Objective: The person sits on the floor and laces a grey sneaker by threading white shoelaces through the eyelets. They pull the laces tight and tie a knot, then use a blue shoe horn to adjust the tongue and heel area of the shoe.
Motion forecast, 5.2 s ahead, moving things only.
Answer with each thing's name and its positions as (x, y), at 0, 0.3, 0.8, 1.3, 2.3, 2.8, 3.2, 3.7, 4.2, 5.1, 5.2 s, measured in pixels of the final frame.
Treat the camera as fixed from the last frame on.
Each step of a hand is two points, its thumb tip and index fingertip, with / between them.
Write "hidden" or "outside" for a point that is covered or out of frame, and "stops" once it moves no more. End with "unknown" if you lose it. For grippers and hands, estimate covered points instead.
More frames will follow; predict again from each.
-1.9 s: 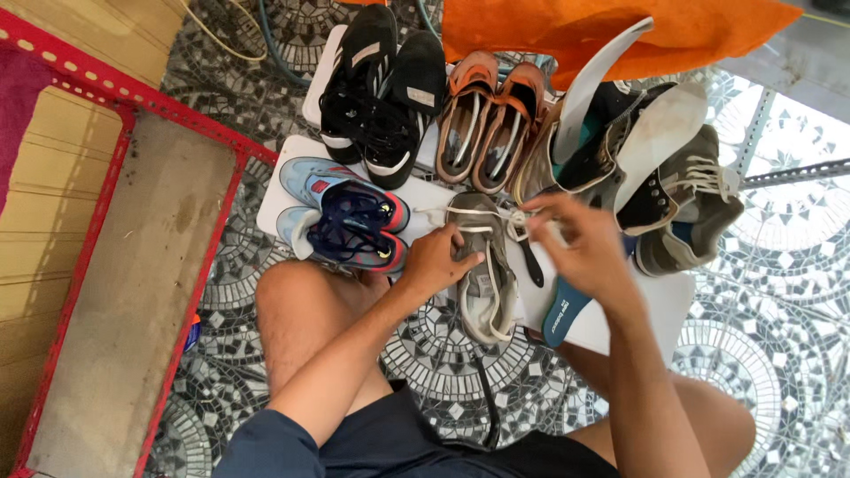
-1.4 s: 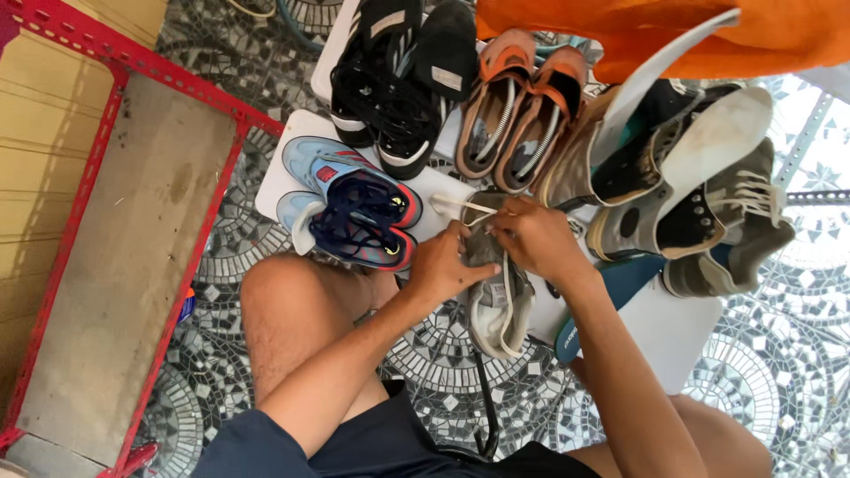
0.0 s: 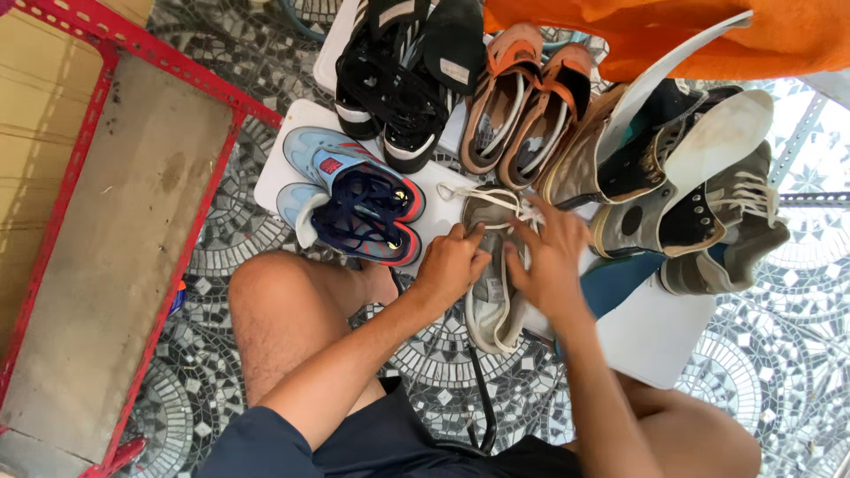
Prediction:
white shoelace: (505, 203) (515, 201) (513, 199) (508, 202) (503, 241) (523, 308) (516, 290) (508, 267) (500, 211) (515, 230) (513, 228)
grey sneaker: (493, 272) (493, 267) (494, 260) (499, 266) (503, 268) (502, 267) (507, 269) (512, 280) (513, 279) (507, 267) (507, 265)
left hand: (479, 251)/(483, 225) (487, 251)/(485, 225) (485, 244)/(488, 224) (486, 236)/(482, 236) (487, 237)/(476, 231) (485, 228)/(469, 240) (487, 229)/(491, 211) (503, 220)/(491, 215) (513, 229)/(498, 213) (496, 236)/(494, 213) (496, 239)/(493, 208)
right hand: (508, 245)/(511, 225) (487, 254)/(496, 243) (488, 233)/(494, 234) (495, 277)/(503, 279) (514, 357)/(531, 340) (536, 441)/(549, 469) unknown

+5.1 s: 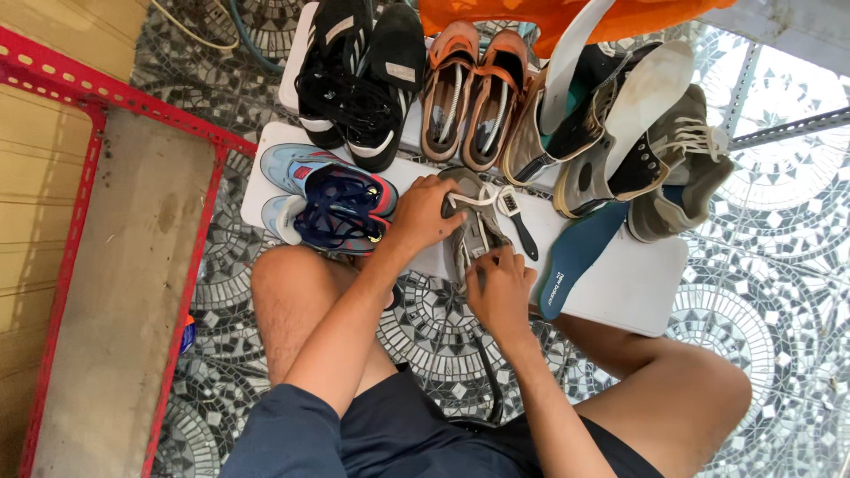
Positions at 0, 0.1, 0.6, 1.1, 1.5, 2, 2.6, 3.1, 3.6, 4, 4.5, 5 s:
white shoelace: (481, 206) (479, 205) (477, 249) (484, 276) (479, 262) (477, 258) (488, 271) (504, 296) (545, 318) (641, 363) (769, 310) hidden
grey sneaker: (474, 236) (475, 235) (476, 242) (477, 243) (477, 244) (476, 241) (475, 242) (476, 241) (481, 258) stops
left hand: (463, 214)/(459, 194) (464, 216)/(458, 190) (465, 216)/(453, 190) (467, 217)/(456, 187) (465, 218)/(458, 187) (467, 218)/(460, 189) (465, 218)/(459, 188) (467, 213)/(457, 185) (525, 285)/(549, 274) (673, 277)/(623, 285) outside/(831, 298) unknown
right hand: (471, 275)/(479, 273) (472, 278)/(482, 277) (491, 337)/(499, 347) (494, 381)/(499, 384) (497, 286)/(505, 287) (481, 285)/(481, 290) (502, 323)/(499, 341) (527, 356)/(525, 391) (582, 370)/(547, 392) (686, 458)/(635, 467) outside (591, 265)/(593, 218)

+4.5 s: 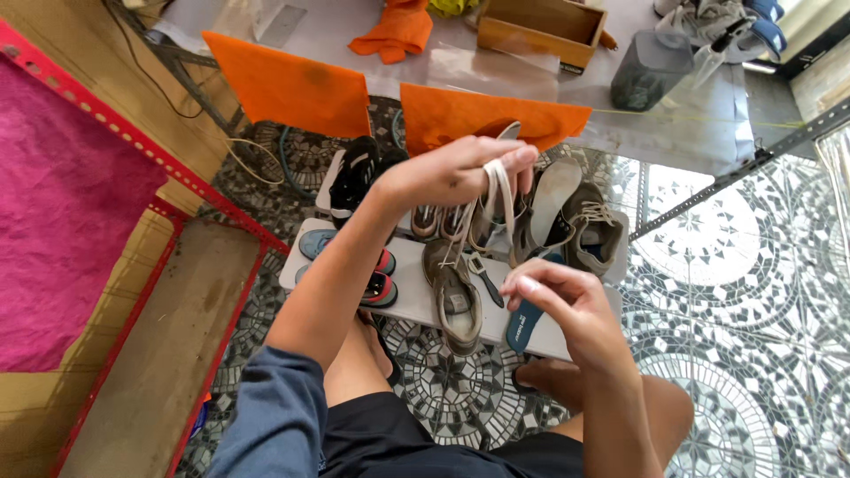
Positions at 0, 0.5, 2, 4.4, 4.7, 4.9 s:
white shoelace: (499, 193) (476, 178) (472, 149) (482, 182) (457, 169) (459, 179)
left hand: (529, 154)/(525, 193) (548, 77)/(519, 127) (498, 42)/(504, 54) (467, 157)/(478, 180) (457, 157)/(460, 183) (457, 171)/(464, 194)
right hand: (517, 282)/(508, 299) (486, 236)/(489, 220) (528, 76)/(503, 80) unknown

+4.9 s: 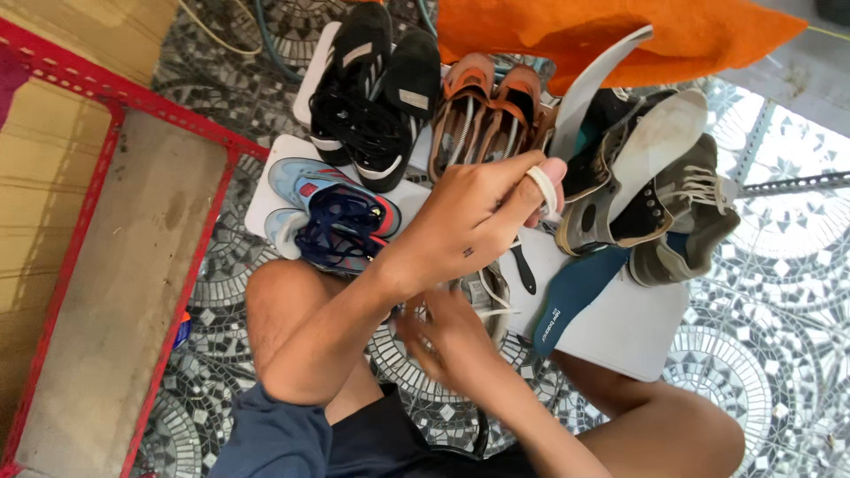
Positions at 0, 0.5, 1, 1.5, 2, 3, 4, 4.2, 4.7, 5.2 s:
white shoelace: (546, 193) (506, 183) (498, 180) (539, 217) (558, 220) (506, 215) (480, 203) stops
left hand: (546, 175)/(544, 214) (506, 165)/(504, 209) (497, 156)/(505, 200) (543, 210)/(536, 217) (548, 212)/(538, 220) (423, 143)/(419, 155) (471, 256)/(476, 252) (474, 255)/(479, 251) (481, 256)/(483, 250) (481, 256)/(480, 256)
right hand: (401, 343)/(408, 353) (492, 306)/(502, 283) (472, 307)/(474, 317) (601, 262)/(584, 260) (563, 247)/(563, 245) (618, 303)/(614, 309) (500, 249)/(499, 244) (502, 252)/(498, 247) (496, 251)/(495, 250) (489, 266)/(494, 250)

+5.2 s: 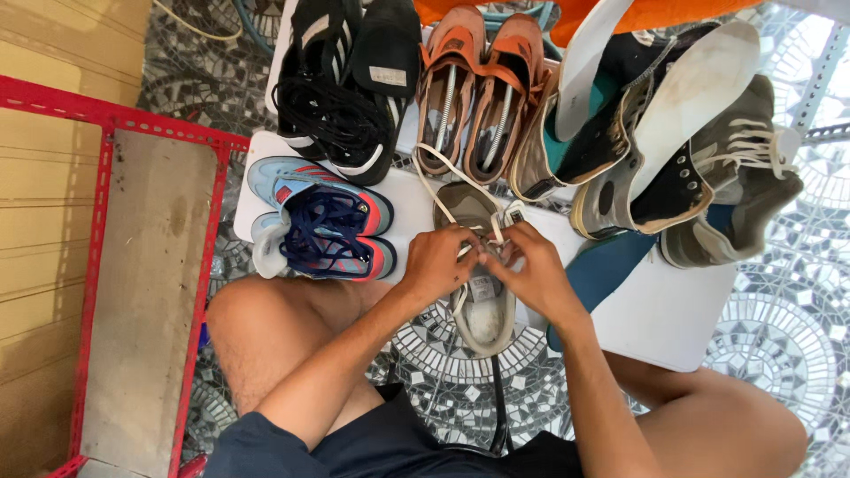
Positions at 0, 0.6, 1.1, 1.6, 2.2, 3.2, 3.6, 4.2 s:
white shoelace: (471, 190) (477, 239) hidden hidden (454, 272) (479, 256) (522, 305) (580, 325)
grey sneaker: (478, 271) (477, 265) (475, 262) (474, 270) (475, 271) (476, 270) (476, 290) (465, 273)
left hand: (479, 249)/(479, 247) (470, 318)/(460, 316) unknown
right hand: (489, 259)/(493, 241) (506, 255)/(518, 228) (511, 248)/(520, 223) (497, 258)/(492, 233) (481, 259)/(499, 233) (493, 253)/(498, 242) (483, 272)/(493, 247) (630, 272)/(624, 295)

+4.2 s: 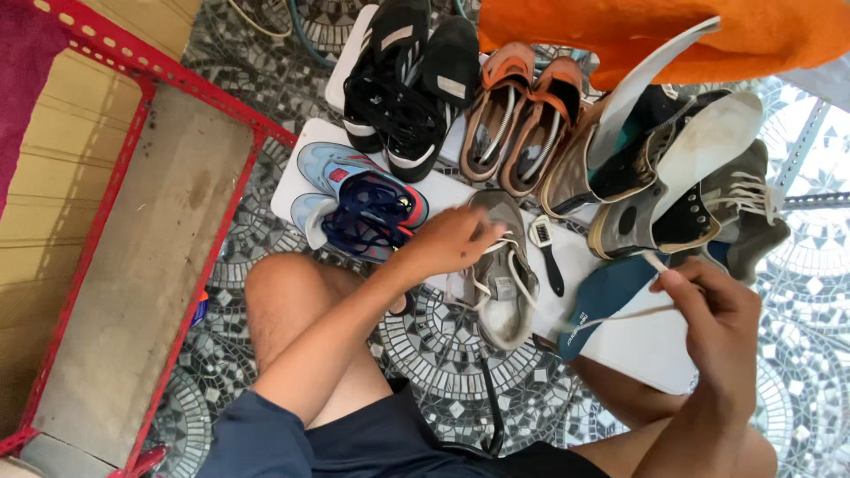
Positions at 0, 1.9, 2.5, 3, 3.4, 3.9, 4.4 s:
white shoelace: (611, 316) (590, 253) (544, 230) (521, 226) (512, 246) (519, 280) (525, 286)
left hand: (502, 224)/(477, 237) (489, 223)/(489, 223) (524, 229)/(537, 239) (517, 206)/(519, 209) (502, 270)/(471, 241) (495, 297)/(474, 251) (491, 287)/(464, 243)
right hand: (661, 271)/(652, 293) (770, 236)/(763, 233) (569, 216)/(560, 208) (525, 216)/(518, 201) (510, 222)/(521, 230) (482, 236)/(496, 241) (479, 238)/(487, 242)

